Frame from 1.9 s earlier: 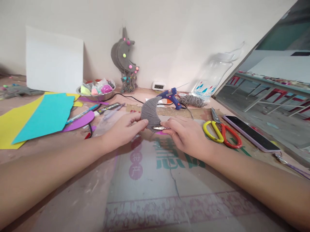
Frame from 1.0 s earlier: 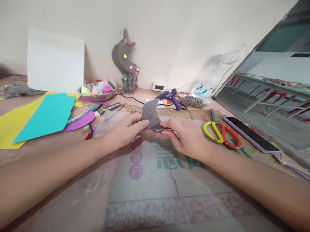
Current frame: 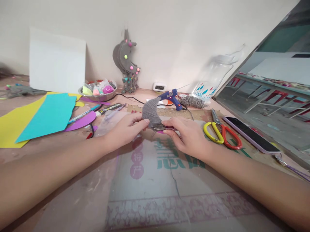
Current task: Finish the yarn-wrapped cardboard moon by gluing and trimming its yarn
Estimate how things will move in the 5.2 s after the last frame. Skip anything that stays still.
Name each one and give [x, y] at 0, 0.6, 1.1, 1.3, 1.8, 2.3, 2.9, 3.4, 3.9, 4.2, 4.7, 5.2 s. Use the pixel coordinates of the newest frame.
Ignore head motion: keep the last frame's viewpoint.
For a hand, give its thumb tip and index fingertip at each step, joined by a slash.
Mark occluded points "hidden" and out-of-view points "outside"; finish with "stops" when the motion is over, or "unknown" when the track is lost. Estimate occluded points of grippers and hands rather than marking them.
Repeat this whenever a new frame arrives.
gray yarn-wrapped purple crescent moon: [151, 113] [151, 115] [150, 113] [150, 113] [151, 114] [151, 114] [151, 114] [151, 114] [150, 113] [149, 113] [155, 115] [157, 114]
small metal thread snips: [165, 128] [164, 130] [167, 128] [166, 128] [165, 129] [167, 128] [165, 129] [165, 128] [168, 128] [167, 129] [172, 125] [173, 126]

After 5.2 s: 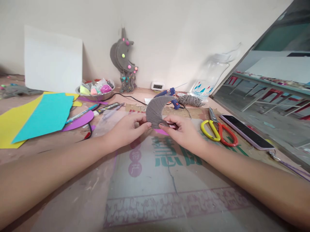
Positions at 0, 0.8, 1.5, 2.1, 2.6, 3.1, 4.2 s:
left hand: [151, 123]/[146, 131] [147, 113]/[147, 122] [153, 121]/[149, 131] [153, 121]/[148, 131] [150, 116]/[146, 128] [152, 126]/[150, 132] [151, 118]/[147, 130]
right hand: [160, 127]/[161, 129] [164, 121]/[168, 127] [162, 123]/[170, 131] [161, 125]/[168, 131] [162, 122]/[170, 129] [163, 122]/[169, 128] [162, 122]/[166, 129]

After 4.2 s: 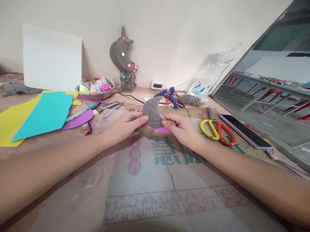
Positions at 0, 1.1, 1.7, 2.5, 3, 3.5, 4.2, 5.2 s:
gray yarn-wrapped purple crescent moon: [152, 114] [145, 107] [154, 110] [152, 111] [151, 113] [150, 114] [150, 115] [148, 111]
small metal thread snips: [170, 121] [177, 116] [170, 126] [168, 121] [169, 124] [168, 116] [166, 117] [166, 119]
left hand: [151, 117]/[147, 129] [144, 112]/[142, 123] [151, 116]/[148, 119] [151, 118]/[140, 128] [154, 123]/[142, 130] [148, 120]/[138, 127] [148, 122]/[139, 128] [145, 115]/[136, 123]
right hand: [162, 121]/[165, 128] [168, 120]/[167, 115] [161, 126]/[158, 132] [160, 122]/[158, 125] [159, 124]/[160, 130] [167, 120]/[163, 111] [164, 122]/[161, 115] [165, 122]/[161, 116]

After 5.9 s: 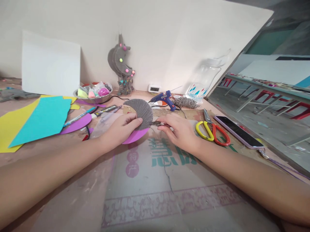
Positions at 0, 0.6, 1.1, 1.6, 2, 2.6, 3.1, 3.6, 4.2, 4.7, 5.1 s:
gray yarn-wrapped purple crescent moon: [144, 114] [144, 114] [144, 113] [145, 114] [144, 114] [145, 115] [145, 114] [144, 114] [144, 114] [150, 117] [153, 116]
small metal thread snips: [160, 124] [161, 123] [159, 125] [160, 126] [160, 125] [159, 126] [160, 124] [159, 126] [162, 120] [165, 123] [167, 121]
left hand: [142, 119]/[132, 127] [142, 118]/[133, 126] [141, 118]/[132, 125] [142, 118]/[134, 127] [142, 118]/[133, 126] [143, 119]/[134, 127] [143, 118]/[135, 127] [142, 118]/[133, 127] [143, 118]/[134, 126] [150, 125]/[139, 133] [148, 127]/[141, 136]
right hand: [159, 128]/[157, 122] [160, 127]/[157, 122] [158, 129]/[156, 124] [159, 129]/[156, 125] [158, 129]/[156, 122] [158, 130]/[155, 125] [159, 128]/[157, 122] [158, 129]/[156, 125] [161, 124]/[159, 118] [157, 123]/[160, 129] [159, 121]/[162, 127]

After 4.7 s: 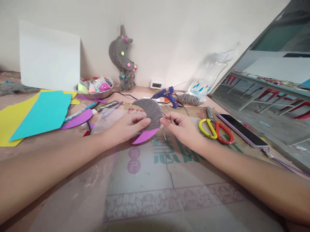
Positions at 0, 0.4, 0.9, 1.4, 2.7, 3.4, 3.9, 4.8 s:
gray yarn-wrapped purple crescent moon: [153, 113] [156, 113] [158, 110] [156, 112] [145, 114] stops
small metal thread snips: [169, 119] [170, 117] [174, 113] [173, 115] [156, 132] [158, 131] [156, 133] [155, 133]
left hand: [152, 121]/[141, 129] [151, 124]/[144, 132] [152, 122]/[145, 132] [152, 121]/[147, 132] [147, 119]/[142, 133] stops
right hand: [160, 119]/[162, 126] [162, 118]/[165, 124] [166, 114]/[171, 123] [164, 117]/[168, 125] [156, 134]/[156, 130] [158, 134]/[157, 129] [157, 135]/[156, 131] [156, 136]/[155, 132]

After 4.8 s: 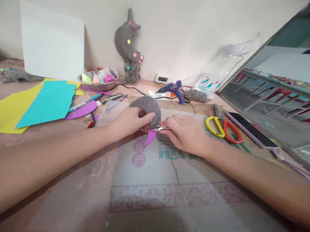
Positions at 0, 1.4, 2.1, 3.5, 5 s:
gray yarn-wrapped purple crescent moon: [152, 109] [152, 110] [152, 109] [152, 109] [159, 108]
small metal thread snips: [161, 128] [161, 128] [160, 127] [165, 125] [176, 119]
right hand: [162, 131]/[161, 127] [163, 131]/[161, 128] [163, 130]/[162, 127] [165, 129]/[163, 124] [164, 119]/[163, 122]

